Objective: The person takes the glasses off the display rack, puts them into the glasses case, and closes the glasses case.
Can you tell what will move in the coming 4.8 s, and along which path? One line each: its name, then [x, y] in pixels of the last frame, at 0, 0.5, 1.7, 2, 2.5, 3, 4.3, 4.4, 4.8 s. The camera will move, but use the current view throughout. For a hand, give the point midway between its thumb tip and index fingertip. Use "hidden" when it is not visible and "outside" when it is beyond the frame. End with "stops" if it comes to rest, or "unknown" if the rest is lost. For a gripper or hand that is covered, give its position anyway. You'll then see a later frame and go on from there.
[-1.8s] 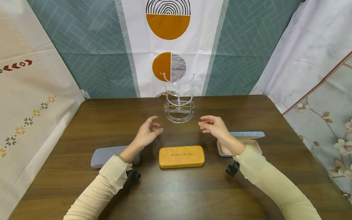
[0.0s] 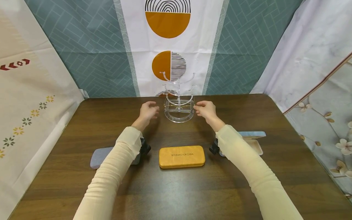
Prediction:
gold wire-frame glasses: [179, 106] [179, 106] [179, 106] [179, 106] [179, 106] [179, 107] [179, 111] stops
left hand: [155, 105] [157, 103] [163, 103] [162, 103] [162, 102] [163, 102] [160, 106] [160, 107] [159, 109]

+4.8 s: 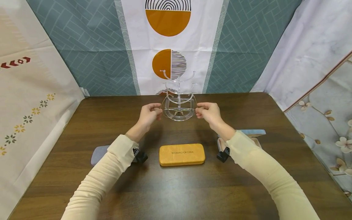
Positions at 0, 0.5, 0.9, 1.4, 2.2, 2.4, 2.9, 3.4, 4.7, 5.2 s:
gold wire-frame glasses: [179, 111] [179, 114] [179, 116] [179, 120] [180, 124] [180, 125] stops
left hand: [160, 108] [159, 110] [159, 111] [159, 114] [159, 119] [159, 120] [160, 122] [161, 124] stops
right hand: [195, 107] [195, 109] [196, 111] [197, 113] [198, 117] [198, 118] stops

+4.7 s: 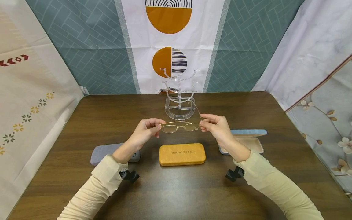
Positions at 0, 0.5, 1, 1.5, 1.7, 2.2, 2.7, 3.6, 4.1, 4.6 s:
right hand: [198, 119] [198, 120] [198, 120] [197, 120] [197, 121] [197, 122] [196, 123] [196, 126] [199, 127] [201, 128]

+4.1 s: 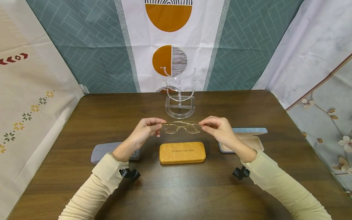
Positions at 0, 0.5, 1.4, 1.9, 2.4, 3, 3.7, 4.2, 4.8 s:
gold wire-frame glasses: [181, 127] [184, 128] [190, 131] [193, 132] [198, 135] [206, 138] [215, 140] [222, 140] [231, 140]
left hand: [162, 124] [164, 125] [172, 134] [173, 135] [177, 138] [184, 140] [193, 141] [201, 141] [210, 141]
right hand: [199, 126] [201, 127] [208, 129] [211, 132] [215, 135] [222, 140] [231, 140] [238, 140] [247, 139]

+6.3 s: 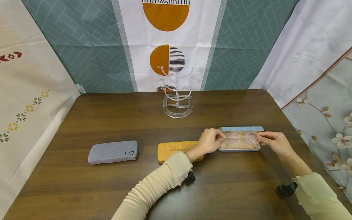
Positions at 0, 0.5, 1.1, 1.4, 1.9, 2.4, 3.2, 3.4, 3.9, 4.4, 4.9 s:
left hand: [222, 139] [221, 139] [220, 143] [218, 144] [223, 140] [220, 137] [225, 129] [224, 129] [225, 131] [225, 133] [226, 136]
right hand: [254, 137] [254, 138] [253, 139] [253, 139] [255, 139] [261, 139] [259, 126] [258, 127] [258, 128] [257, 130] [257, 132]

